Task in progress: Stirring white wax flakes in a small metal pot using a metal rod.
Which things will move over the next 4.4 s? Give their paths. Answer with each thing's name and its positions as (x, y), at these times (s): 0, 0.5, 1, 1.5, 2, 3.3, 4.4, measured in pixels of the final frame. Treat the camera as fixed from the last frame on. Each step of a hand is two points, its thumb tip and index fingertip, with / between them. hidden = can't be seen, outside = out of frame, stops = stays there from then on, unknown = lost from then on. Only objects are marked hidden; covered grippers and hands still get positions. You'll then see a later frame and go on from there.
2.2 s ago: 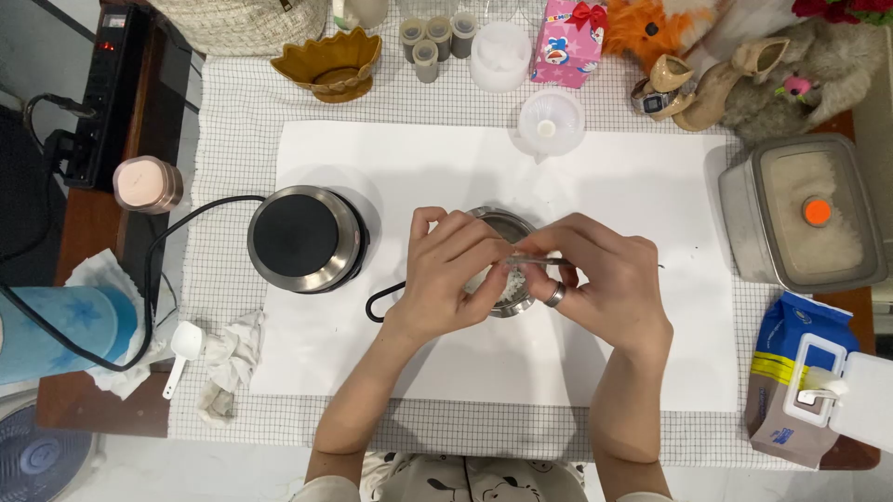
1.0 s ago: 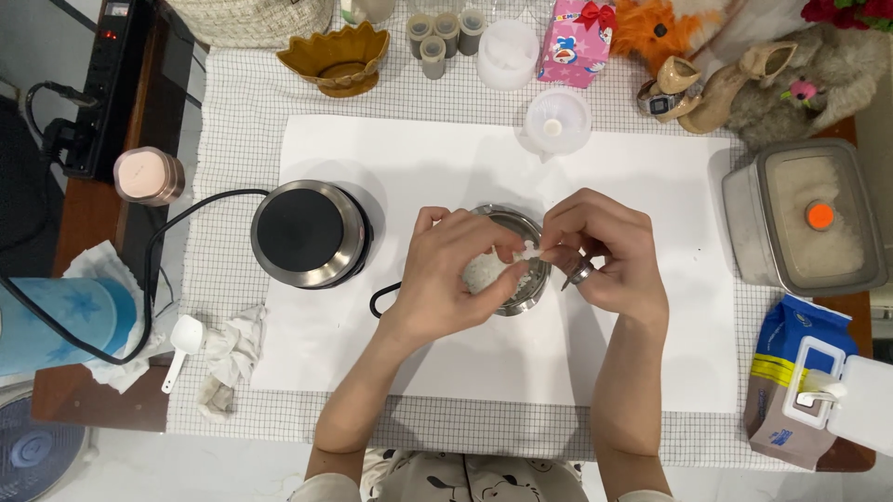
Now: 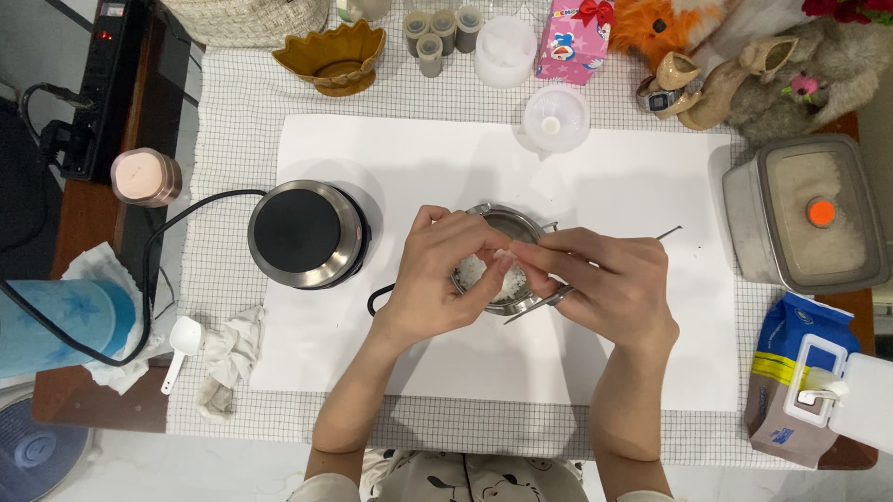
thin metal rod: (593, 275) (591, 284) (584, 272) (590, 279) (574, 277) (625, 233) (603, 260)
left hand: (509, 259)/(517, 262) (505, 256)/(507, 264) (502, 262)/(514, 267) (506, 267)/(509, 273) (491, 259)/(497, 271) (506, 259)/(509, 252) (510, 250)/(522, 237)
right hand: (528, 249)/(525, 255) (531, 250)/(517, 254) (528, 240)/(529, 254) (528, 255)/(526, 263) (510, 254)/(513, 260) (559, 242)/(561, 236) (547, 248)/(549, 250)

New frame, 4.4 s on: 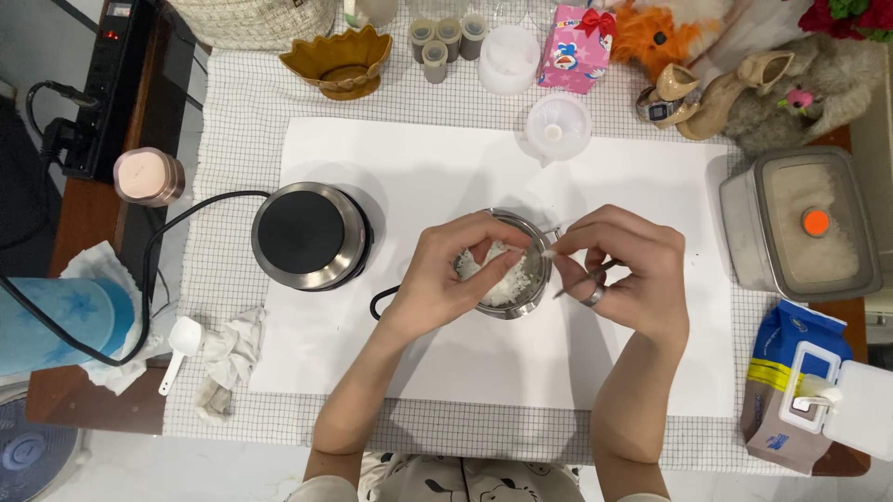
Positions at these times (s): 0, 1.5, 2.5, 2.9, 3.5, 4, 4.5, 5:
thin metal rod: (608, 266) (594, 254) (591, 292) (568, 283) (595, 269) (581, 243) (523, 162) (541, 213)
left hand: (518, 255)/(530, 242) (483, 285)/(508, 268) (517, 259)/(510, 252) (518, 265)/(516, 281) (498, 265)/(494, 271) (478, 271)/(476, 279) (475, 261)/(482, 262) (477, 255)/(480, 263)
right hand: (554, 254)/(555, 256) (547, 277)/(530, 261) (560, 273)/(559, 261) (524, 267)/(522, 261) (535, 274)/(543, 294) (526, 263)/(530, 254) (480, 174)/(483, 161) (508, 218)/(503, 199)

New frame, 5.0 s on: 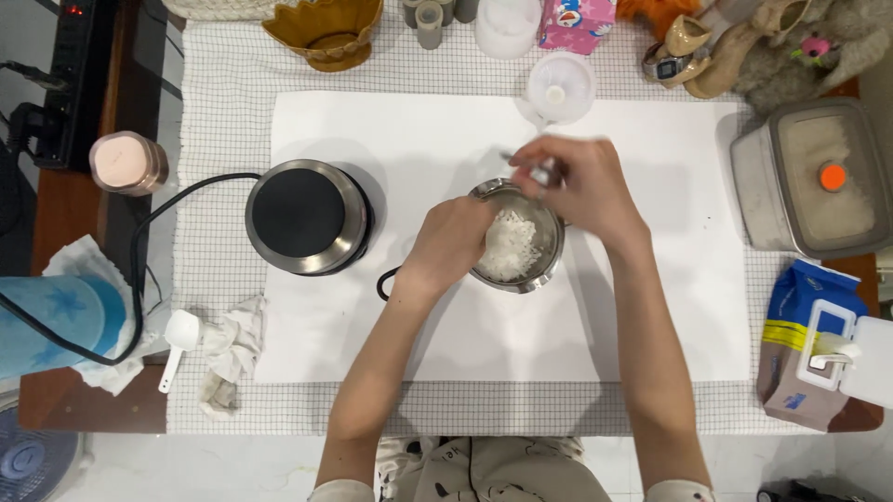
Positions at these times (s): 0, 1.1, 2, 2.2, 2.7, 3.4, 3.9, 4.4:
thin metal rod: (555, 176) (596, 261) (598, 215) (593, 212) (587, 212) (585, 217) (601, 218) (603, 226)
small metal pot with black handle: (512, 236) (529, 243) (514, 237) (514, 237) (514, 237) (514, 237) (514, 237) (502, 236)
left hand: (487, 226)/(490, 235) (518, 234)/(522, 231) (527, 215)/(525, 221) (520, 209)/(519, 223) (527, 219)/(525, 221) (536, 229)/(528, 229) (531, 236)/(508, 252) (512, 226)/(519, 213)
right hand: (520, 184)/(514, 163) (540, 250)/(549, 243) (539, 218)/(534, 211) (542, 213)/(534, 213) (543, 213)/(539, 215) (541, 227)/(540, 228) (550, 229)/(550, 224) (546, 249)/(552, 243)

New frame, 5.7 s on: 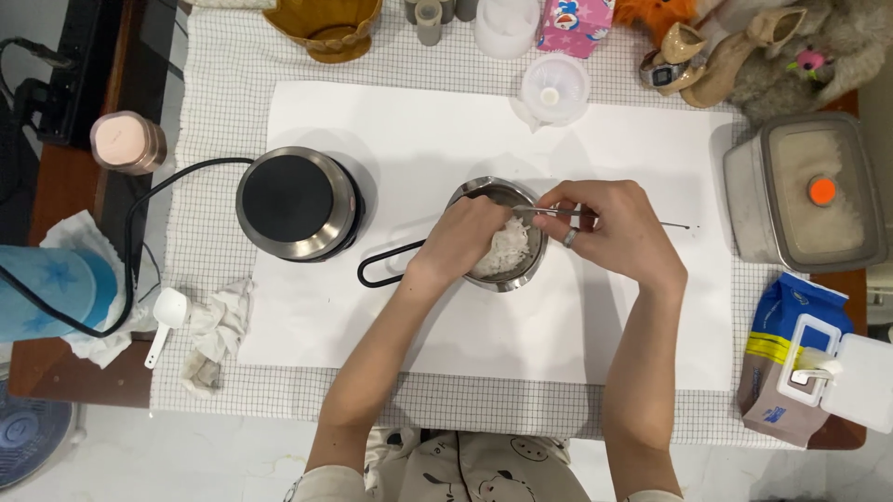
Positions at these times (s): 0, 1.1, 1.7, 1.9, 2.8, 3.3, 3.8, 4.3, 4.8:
thin metal rod: (600, 216) (609, 213) (575, 220) (571, 219) (540, 217) (543, 225) (530, 220) (539, 216) (549, 214)
left hand: (491, 221)/(490, 237) (513, 241)/(515, 224) (500, 227)/(502, 227) (496, 245)/(499, 229) (490, 241)/(471, 254) (496, 242)/(476, 249) (452, 257)/(455, 247) (466, 237)/(468, 232) (473, 227)/(475, 217)
right hand: (541, 222)/(539, 209) (552, 218)/(547, 205) (523, 236)/(521, 218) (515, 229)/(514, 218) (496, 224)/(509, 235) (495, 225)/(503, 227) (498, 225)/(505, 229) (495, 231)/(501, 225) (502, 226)/(505, 223)

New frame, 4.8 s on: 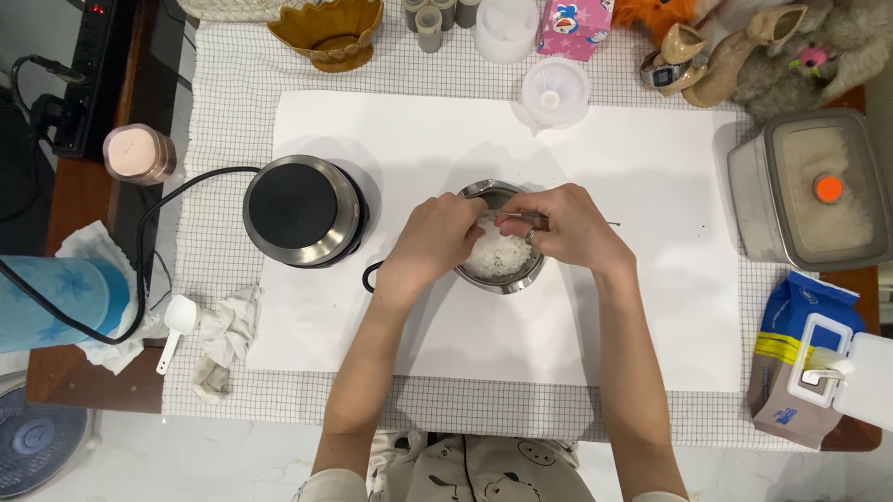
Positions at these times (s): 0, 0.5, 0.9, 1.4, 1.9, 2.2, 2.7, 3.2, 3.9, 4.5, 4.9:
thin metal rod: (550, 218) (559, 220) (563, 217) (567, 216) (563, 223) (584, 217) (576, 218) (586, 217) (580, 220) (591, 218) (592, 216)
left hand: (475, 232)/(477, 222) (478, 228)/(478, 234) (488, 247)/(494, 234) (507, 237)/(498, 237) (509, 234)/(497, 246) (488, 238)/(494, 247) (484, 244)/(497, 232) (479, 265)/(491, 234) (482, 236)/(507, 224) (505, 261)/(507, 239) (513, 230)/(515, 235)
right hand: (503, 231)/(506, 228) (528, 225)/(511, 222) (510, 230)/(511, 218) (513, 228)/(517, 216) (508, 235)/(514, 229) (523, 220)/(531, 212) (519, 222)/(523, 213) (523, 218)/(527, 212) (522, 233)/(525, 214) (532, 223)/(532, 212) (534, 220)/(534, 209)

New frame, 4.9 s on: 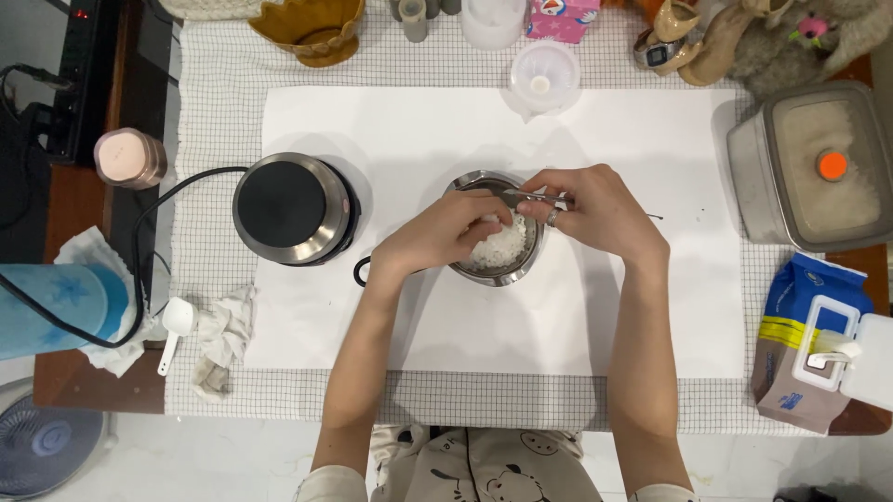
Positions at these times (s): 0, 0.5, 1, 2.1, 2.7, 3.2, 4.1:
left hand: (500, 221)/(503, 226) (504, 219)/(495, 239) (494, 203)/(486, 229) (505, 232)/(478, 243) (481, 208)/(478, 225) (488, 223)/(487, 225) (475, 219)/(494, 201)

